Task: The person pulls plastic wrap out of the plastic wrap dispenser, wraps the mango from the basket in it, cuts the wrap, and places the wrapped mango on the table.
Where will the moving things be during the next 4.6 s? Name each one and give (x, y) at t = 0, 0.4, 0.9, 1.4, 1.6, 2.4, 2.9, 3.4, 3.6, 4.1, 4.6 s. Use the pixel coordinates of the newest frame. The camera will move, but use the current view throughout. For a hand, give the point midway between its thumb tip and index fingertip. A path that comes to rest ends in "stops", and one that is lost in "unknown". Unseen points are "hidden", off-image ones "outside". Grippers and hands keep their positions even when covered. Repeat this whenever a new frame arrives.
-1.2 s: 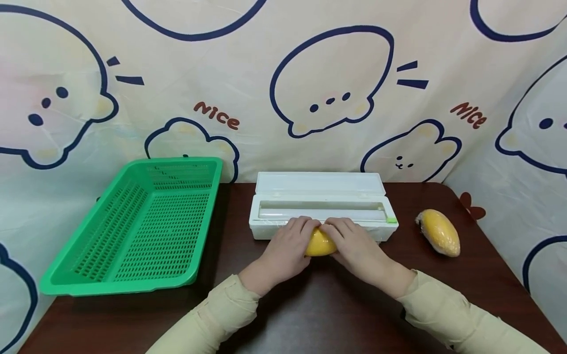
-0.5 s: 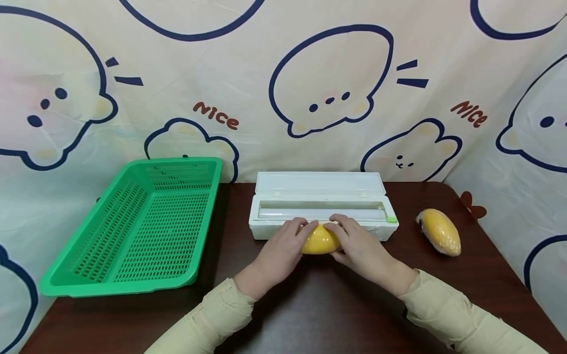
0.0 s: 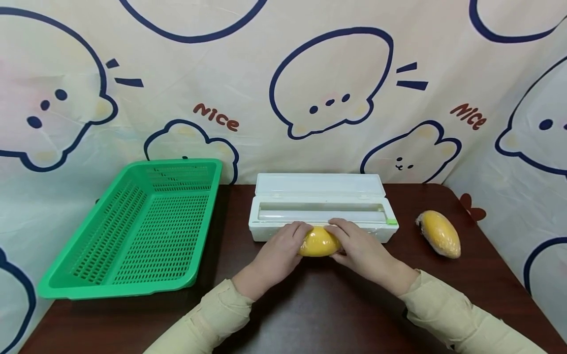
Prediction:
yellow mango: (318, 242) (318, 243) (318, 243) (318, 246) (317, 246) (317, 248) (318, 250) (318, 250) (318, 250) (319, 254) (321, 258)
left hand: (299, 242) (301, 243) (300, 243) (298, 247) (299, 248) (299, 249) (299, 251) (299, 251) (299, 251) (301, 255) (309, 262)
right hand: (323, 242) (323, 243) (322, 243) (324, 246) (323, 247) (324, 247) (324, 249) (323, 248) (322, 248) (322, 252) (324, 257)

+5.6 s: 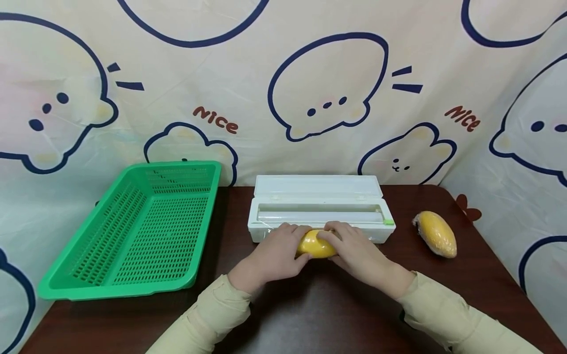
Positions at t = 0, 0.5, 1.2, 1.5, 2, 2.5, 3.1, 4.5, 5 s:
left hand: (306, 243) (302, 237) (300, 237) (298, 237) (296, 239) (296, 241) (295, 247) stops
right hand: (317, 249) (317, 240) (323, 238) (323, 239) (322, 239) (324, 243) stops

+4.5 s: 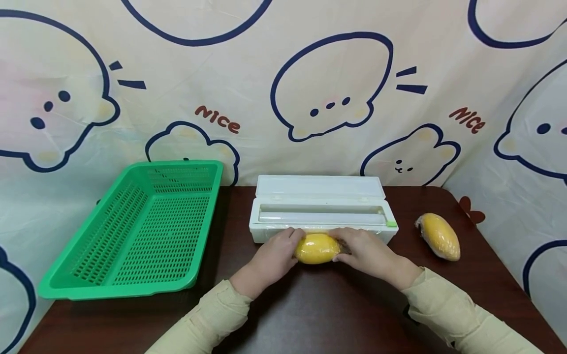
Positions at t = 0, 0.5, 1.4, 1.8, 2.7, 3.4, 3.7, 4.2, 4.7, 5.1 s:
clear plastic wrap sheet: (318, 238) (318, 239) (318, 241) (318, 241) (318, 242) (320, 243) (320, 243) (322, 243) (328, 245) (358, 249)
left hand: (295, 249) (294, 250) (293, 253) (292, 256) (301, 256) (298, 256) (300, 254) (302, 253) (307, 248) (353, 211)
right hand: (325, 246) (324, 246) (322, 250) (322, 252) (324, 252) (326, 253) (329, 251) (335, 249) (370, 219) (378, 218)

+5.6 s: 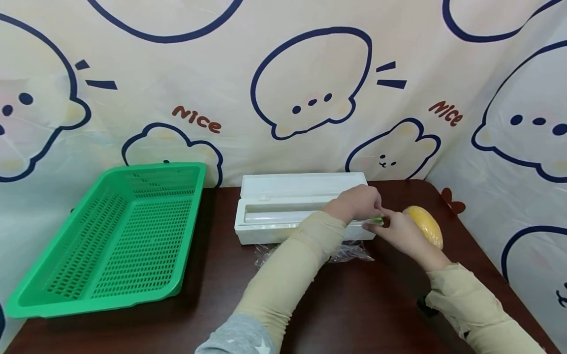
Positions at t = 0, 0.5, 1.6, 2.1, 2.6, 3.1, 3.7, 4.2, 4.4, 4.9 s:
left hand: (371, 218) (370, 218) (363, 219) (357, 221) (357, 221) (356, 221) (356, 221) (353, 220) (351, 219) (341, 222)

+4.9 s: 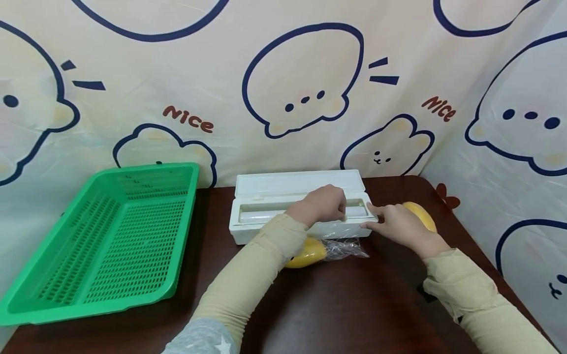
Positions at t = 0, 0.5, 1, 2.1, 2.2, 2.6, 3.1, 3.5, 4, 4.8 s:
green slide cutter: hidden hidden hidden (289, 220) (284, 221) (277, 221) (273, 221) stops
left hand: (336, 220) (325, 221) (306, 223) (284, 225) (278, 225) (269, 226) stops

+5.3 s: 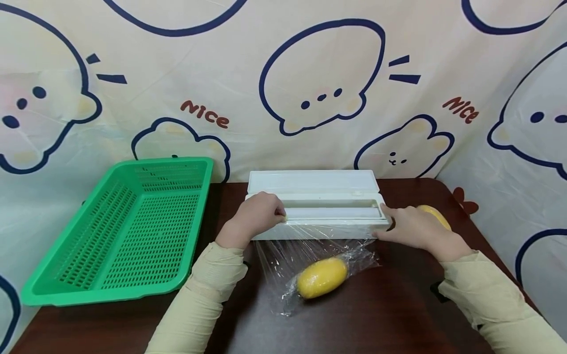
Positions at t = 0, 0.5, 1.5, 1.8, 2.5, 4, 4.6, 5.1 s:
green slide cutter: (283, 219) (283, 219) (282, 219) (273, 218) (258, 218) (249, 218) hidden hidden
left hand: (279, 220) (279, 220) (277, 221) (269, 221) (251, 222) (240, 221) (244, 220) (243, 215)

